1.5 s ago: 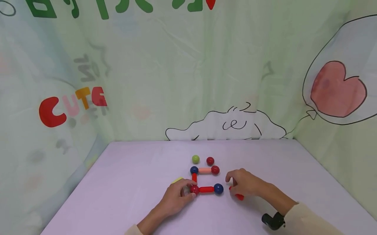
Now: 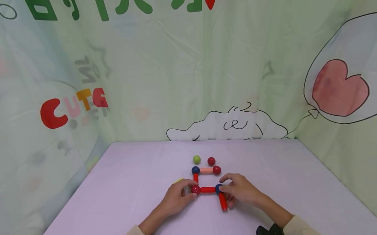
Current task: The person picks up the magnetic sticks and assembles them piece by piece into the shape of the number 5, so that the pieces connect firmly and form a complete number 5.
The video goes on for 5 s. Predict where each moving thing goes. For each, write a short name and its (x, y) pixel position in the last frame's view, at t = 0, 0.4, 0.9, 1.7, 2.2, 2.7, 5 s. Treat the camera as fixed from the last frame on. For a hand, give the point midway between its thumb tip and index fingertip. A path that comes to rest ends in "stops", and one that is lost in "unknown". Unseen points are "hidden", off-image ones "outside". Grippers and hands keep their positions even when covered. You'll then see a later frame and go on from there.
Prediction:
right hand: (227, 186) (229, 175) (226, 164) (219, 161) (222, 160) (223, 161) unknown

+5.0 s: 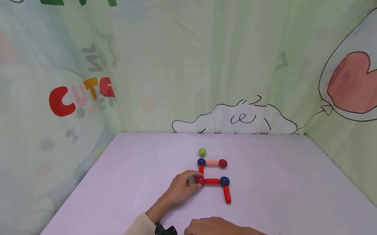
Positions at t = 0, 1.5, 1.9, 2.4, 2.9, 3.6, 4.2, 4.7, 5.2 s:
yellow magnetic stick: (185, 172) (185, 172) (185, 172) (185, 172) (185, 172) (184, 174) (188, 175) (199, 181) (208, 195)
left hand: (211, 179) (211, 181) (212, 181) (209, 178) (196, 167) (194, 176) (199, 176) (209, 183) (219, 197)

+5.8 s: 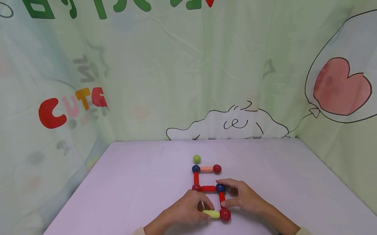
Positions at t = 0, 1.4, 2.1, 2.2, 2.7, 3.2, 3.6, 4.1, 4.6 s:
green magnetic ball: (197, 159) (197, 159) (197, 159) (197, 159) (196, 159) (194, 159) (193, 158) (191, 160) (195, 167)
left hand: (221, 214) (210, 177) (208, 160) (208, 158) (209, 158) (206, 157) (204, 156) (202, 157) (205, 165)

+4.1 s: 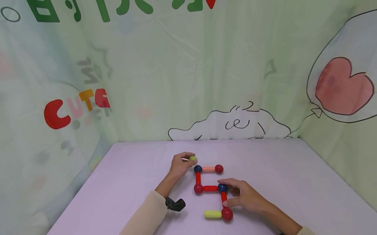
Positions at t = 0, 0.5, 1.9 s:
green magnetic ball: (193, 160) (197, 167) (199, 213)
left hand: (204, 157) (207, 165) (212, 211)

